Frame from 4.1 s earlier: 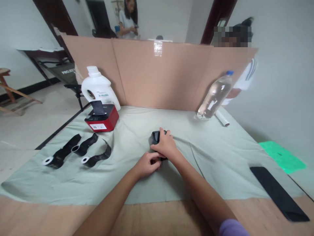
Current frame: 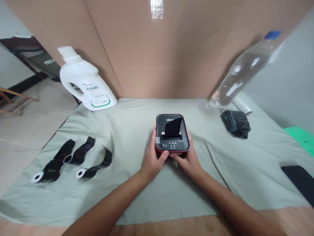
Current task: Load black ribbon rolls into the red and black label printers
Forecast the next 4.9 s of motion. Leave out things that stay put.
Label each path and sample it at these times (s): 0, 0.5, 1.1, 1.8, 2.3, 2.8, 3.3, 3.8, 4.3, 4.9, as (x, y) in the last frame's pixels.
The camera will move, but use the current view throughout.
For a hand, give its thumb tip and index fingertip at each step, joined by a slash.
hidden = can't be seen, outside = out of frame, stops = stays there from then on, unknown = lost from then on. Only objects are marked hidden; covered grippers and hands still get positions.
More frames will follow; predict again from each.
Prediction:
left hand: (167, 150)/(154, 129) (167, 150)/(154, 129) (159, 138)/(152, 145) (161, 137)/(151, 144) (160, 138)/(152, 145) stops

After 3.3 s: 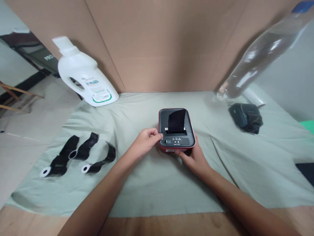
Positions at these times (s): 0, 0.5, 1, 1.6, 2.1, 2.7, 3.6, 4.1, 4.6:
black ribbon roll with white core: hidden hidden hidden hidden hidden (178, 133) (173, 124) (77, 113) hidden
left hand: (164, 134)/(156, 140) (165, 134)/(154, 140) (165, 135)/(155, 140) (165, 136)/(154, 141) (162, 130)/(159, 132) (178, 123)/(177, 127) (168, 124)/(169, 116) (91, 114)/(84, 110) unknown

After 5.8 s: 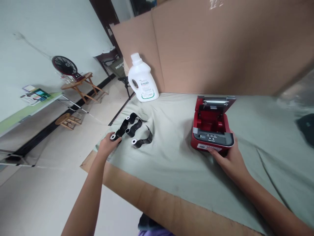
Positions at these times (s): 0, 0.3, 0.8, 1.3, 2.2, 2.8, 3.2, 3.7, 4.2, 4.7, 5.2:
black ribbon roll with white core: (116, 136) (102, 130) (202, 122) (211, 119) (208, 121) (207, 124) (208, 127) (211, 128) hidden hidden hidden
left hand: (120, 136)/(114, 134) (111, 127)/(105, 125) (198, 124)/(206, 111) (205, 123)/(209, 111) (199, 122)/(197, 120) (205, 143)/(209, 136) (210, 140)/(218, 139) (209, 143)/(220, 146) (212, 145)/(217, 146) (199, 128)/(199, 119) (198, 129)/(199, 119)
right hand: (208, 146)/(222, 126) (207, 146)/(221, 127) (233, 126)/(229, 119) (213, 124)/(204, 121) (215, 125)/(207, 123) (218, 126)/(211, 127) (217, 122)/(215, 128) (228, 106)/(230, 107) (229, 127)/(220, 128) (226, 128)/(222, 113) (226, 129)/(222, 112)

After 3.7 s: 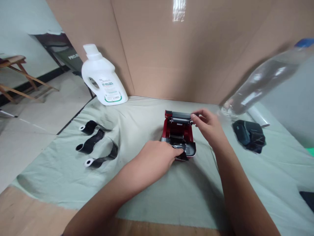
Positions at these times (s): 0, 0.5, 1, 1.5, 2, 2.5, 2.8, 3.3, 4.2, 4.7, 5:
red label printer with black lid: (179, 138) (178, 137) (178, 139) (179, 139) (178, 139) (178, 139) (178, 139) (178, 139) (178, 139) (175, 138) (129, 111)
left hand: (174, 156)/(184, 156) (177, 158)/(182, 157) (166, 138)/(168, 126) (166, 139)/(167, 127) (166, 138)/(166, 126) (166, 138)/(166, 126) (166, 138)/(165, 126) (167, 132)/(168, 127) (176, 135)/(173, 124) (168, 144)/(168, 133) (118, 113)/(124, 107)
right hand: (190, 116)/(191, 117) (191, 136)/(184, 137) (189, 137)/(186, 121) (189, 138)/(186, 121) (189, 138)/(187, 121) (188, 138)/(188, 121) (189, 138)/(187, 121) (190, 132)/(185, 123) (188, 137)/(184, 122) (175, 161)/(182, 140) (129, 127)/(136, 105)

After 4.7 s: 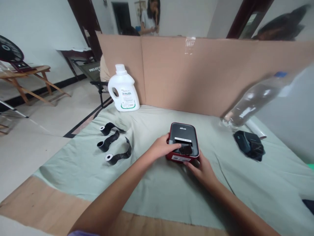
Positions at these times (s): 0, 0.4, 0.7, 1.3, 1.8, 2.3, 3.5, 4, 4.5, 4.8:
red label printer with black lid: (183, 143) (145, 117) (131, 113) (128, 115) stops
small black label printer: (249, 145) (249, 145) (249, 145) (249, 145) (249, 145) (249, 145) (183, 142) (183, 143) (183, 143) (184, 140)
left hand: (181, 145)/(178, 137) (139, 117)/(143, 113) (123, 112)/(127, 108) (117, 113)/(117, 105) (212, 169)/(215, 158) (228, 194)/(227, 176) unknown
right hand: (185, 162)/(191, 144) (146, 129)/(153, 111) (130, 121)/(139, 108) (135, 122)/(139, 112) (246, 154)/(248, 150) (242, 141)/(257, 135) (176, 136)/(186, 132) (175, 134)/(183, 129) (175, 134)/(182, 125) (188, 131)/(189, 126)

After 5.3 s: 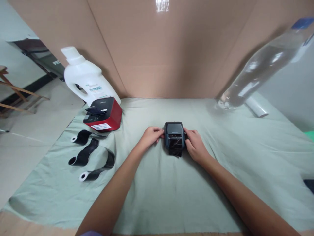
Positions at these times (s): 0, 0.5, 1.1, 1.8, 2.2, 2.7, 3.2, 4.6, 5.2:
black ribbon roll with white core: (89, 176) (89, 176) (89, 176) (89, 176) (89, 176) (89, 176) (89, 176) (89, 176) (101, 170)
glossy black ribbon roll: hidden hidden hidden (174, 133) (174, 130) (174, 129) (110, 149) (79, 170) (79, 170)
left hand: (164, 131)/(164, 135) (163, 132)/(163, 136) (164, 128)/(166, 125) (165, 115)/(165, 124) (174, 128)/(173, 126) (171, 130)/(172, 127) (110, 155)/(108, 144) (77, 182)/(75, 173) (107, 174)/(107, 160)

